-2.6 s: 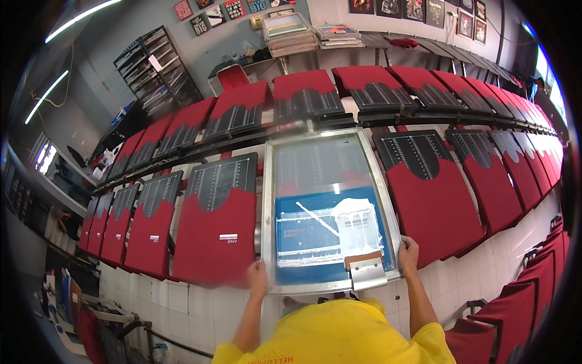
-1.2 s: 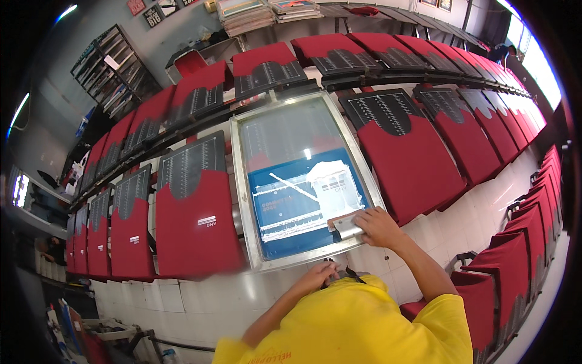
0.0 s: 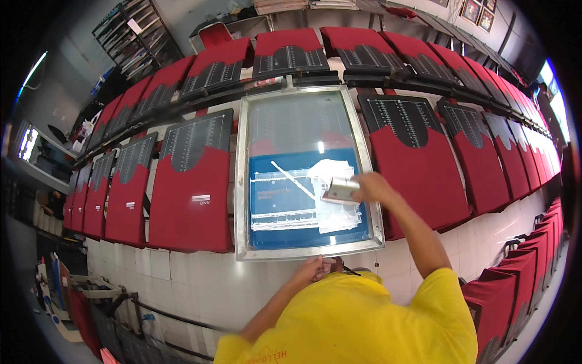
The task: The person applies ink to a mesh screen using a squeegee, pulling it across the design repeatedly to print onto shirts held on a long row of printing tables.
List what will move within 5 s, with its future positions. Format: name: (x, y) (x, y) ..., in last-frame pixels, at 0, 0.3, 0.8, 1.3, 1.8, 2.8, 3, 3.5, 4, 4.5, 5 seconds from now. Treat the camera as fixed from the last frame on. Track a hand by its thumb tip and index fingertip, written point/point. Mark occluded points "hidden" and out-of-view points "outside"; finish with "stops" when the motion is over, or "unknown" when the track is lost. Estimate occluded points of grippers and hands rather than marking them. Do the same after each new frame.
metal-framed printing screen with blue stencil: (304, 170) (304, 170) (304, 170) (304, 170) (304, 170) (304, 170) (304, 170) (304, 167) (307, 169) (362, 163) (408, 166)
squeegee with metal handle: (343, 191) (342, 212) (340, 215) (338, 215) (330, 175) (341, 237) (457, 218) stops
left hand: (321, 255)/(332, 262) (323, 257)/(334, 263) (327, 228)/(337, 215) (328, 225)/(333, 214) (322, 179)/(327, 174) (326, 257)/(329, 242) (276, 234)/(270, 224) (232, 224)/(234, 232) (228, 224)/(233, 235) (286, 231)/(289, 235) (352, 222)/(348, 224)
right hand: (354, 198)/(353, 188) (354, 222)/(352, 216) (352, 219)/(349, 213) (353, 217)/(350, 213) (345, 177)/(343, 176) (356, 248)/(357, 229) (374, 223)/(379, 209) (377, 210)/(377, 203) (381, 211)/(378, 205) (431, 206)/(428, 200) (462, 202)/(460, 196)

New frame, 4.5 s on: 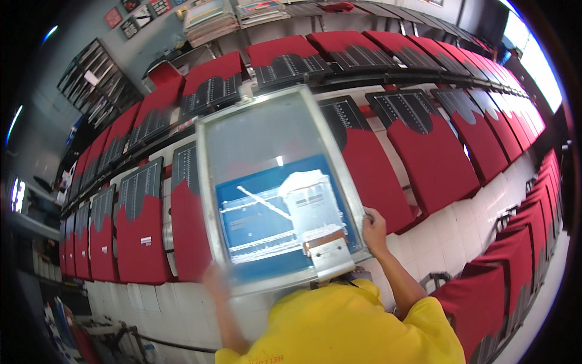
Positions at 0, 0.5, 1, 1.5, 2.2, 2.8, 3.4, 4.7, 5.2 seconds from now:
metal-framed printing screen with blue stencil: (275, 187) (334, 177) (333, 173) (331, 172) (332, 171) stops
squeegee with metal handle: (329, 255) (329, 255) (329, 255) (329, 255) (329, 255) (389, 218) (372, 173) (386, 217) (379, 197)
left hand: (213, 262)/(220, 265) (275, 247)/(276, 248) (274, 240)/(277, 242) (275, 242)/(277, 245) (284, 242)/(280, 237) (376, 260)/(381, 258) (374, 247)/(381, 253) (381, 232)/(384, 215) (373, 212)/(378, 196)
right hand: (366, 216)/(363, 209) (414, 201)/(410, 195) (411, 195)/(408, 189) (411, 193)/(407, 188) (408, 201)/(410, 186) (404, 226)/(397, 214) (384, 182)/(381, 172) (396, 219)/(391, 212) (392, 198)/(390, 195)

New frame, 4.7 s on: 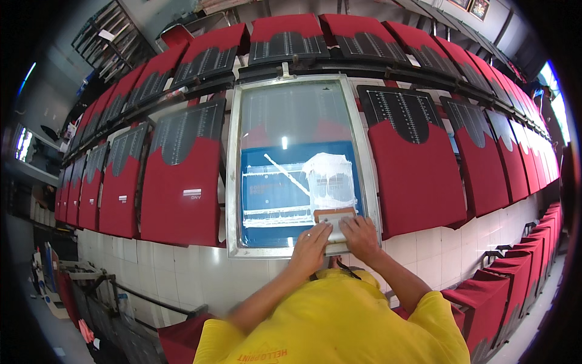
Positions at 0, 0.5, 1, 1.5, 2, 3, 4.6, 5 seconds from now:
metal-framed printing screen with blue stencil: (299, 162) (299, 162) (299, 162) (299, 162) (299, 162) (300, 158) (415, 159) (414, 159)
squeegee with metal handle: (336, 225) (332, 202) (328, 178) (333, 233) (446, 219) stops
left hand: (323, 240)/(329, 223) (319, 216)/(328, 200) (315, 185)/(325, 172) (324, 251)/(331, 237) (299, 245)/(299, 231) (219, 218)/(224, 222) (357, 207)/(354, 211) (351, 214)/(350, 218)
right hand: (347, 230)/(343, 222) (347, 207)/(345, 203) (342, 179)/(338, 176) (347, 241)/(344, 231) (360, 235)/(364, 218) (372, 208)/(370, 203) (459, 195)/(457, 190) (458, 197)/(457, 192)

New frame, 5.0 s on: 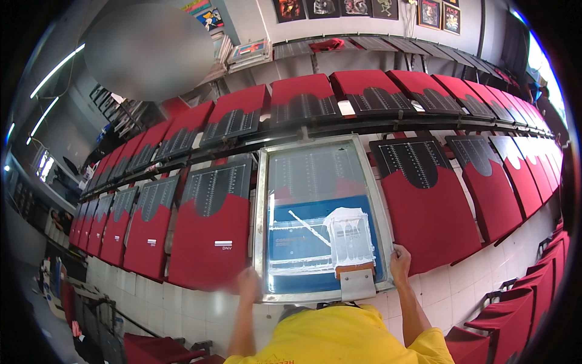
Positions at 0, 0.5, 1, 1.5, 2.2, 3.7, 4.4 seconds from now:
squeegee with metal handle: (356, 281) (356, 281) (355, 272) (354, 270) (353, 269) (356, 280) (356, 280)
left hand: (251, 267)/(255, 271) (249, 263)/(248, 263) (335, 287)/(341, 275) (343, 284)/(349, 269) (343, 284)/(349, 269) (290, 274)/(283, 260) (253, 265)/(254, 265)
right hand: (395, 251)/(393, 245) (391, 254)/(392, 245) (368, 283)/(363, 270) (365, 275)/(362, 270) (364, 270)/(363, 266) (386, 263)/(390, 249) (395, 250)/(394, 242)

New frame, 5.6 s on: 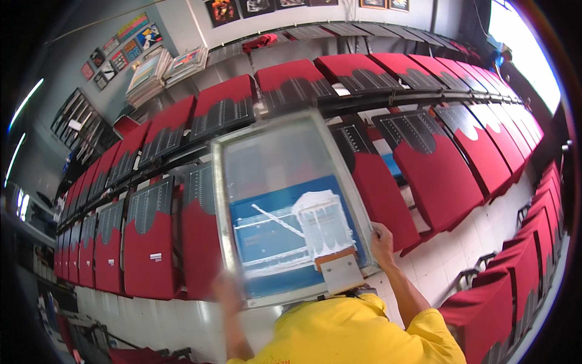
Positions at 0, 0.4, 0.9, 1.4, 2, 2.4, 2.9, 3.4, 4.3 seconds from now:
squeegee with metal handle: (340, 271) (340, 271) (340, 271) (340, 271) (337, 269) (338, 258) (321, 208) (328, 210) (331, 252)
left hand: (228, 272)/(234, 273) (232, 265)/(234, 264) (230, 265)/(233, 266) (230, 266)/(233, 269) (230, 273)/(232, 269) (321, 300)/(329, 299) (323, 287)/(330, 296) (319, 289)/(323, 298) (322, 267)/(324, 251)
right hand: (374, 231)/(371, 223) (375, 232)/(372, 224) (376, 230)/(373, 222) (374, 230)/(371, 223) (357, 270)/(352, 254) (352, 269)/(345, 256) (334, 216)/(329, 206) (337, 212)/(335, 203) (344, 255)/(338, 250)

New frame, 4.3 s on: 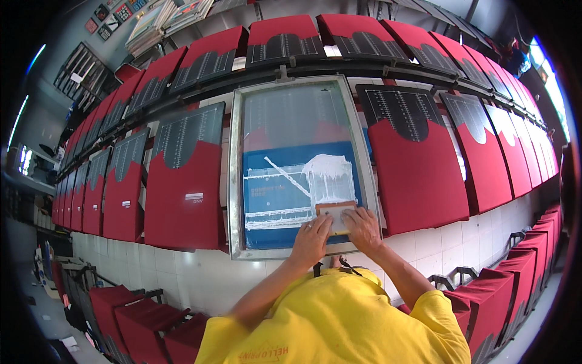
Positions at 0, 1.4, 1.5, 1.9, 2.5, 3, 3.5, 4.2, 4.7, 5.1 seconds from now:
squeegee with metal handle: (336, 218) (334, 221) (334, 231) (336, 234) stops
left hand: (326, 233)/(331, 216) (319, 237)/(327, 222) (322, 249)/(328, 234) (324, 257)/(327, 241) (232, 222)/(233, 228) (221, 222)/(224, 237) (233, 223)/(235, 224) (230, 216)/(236, 223) (232, 218)/(235, 225) (233, 217)/(234, 219)
right hand: (350, 224)/(345, 217) (346, 228)/(343, 221) (344, 243)/(342, 231) (345, 253)/(346, 232) (374, 205)/(375, 196) (372, 208)/(372, 200) (376, 213)/(377, 204) (380, 208)/(380, 201) stops

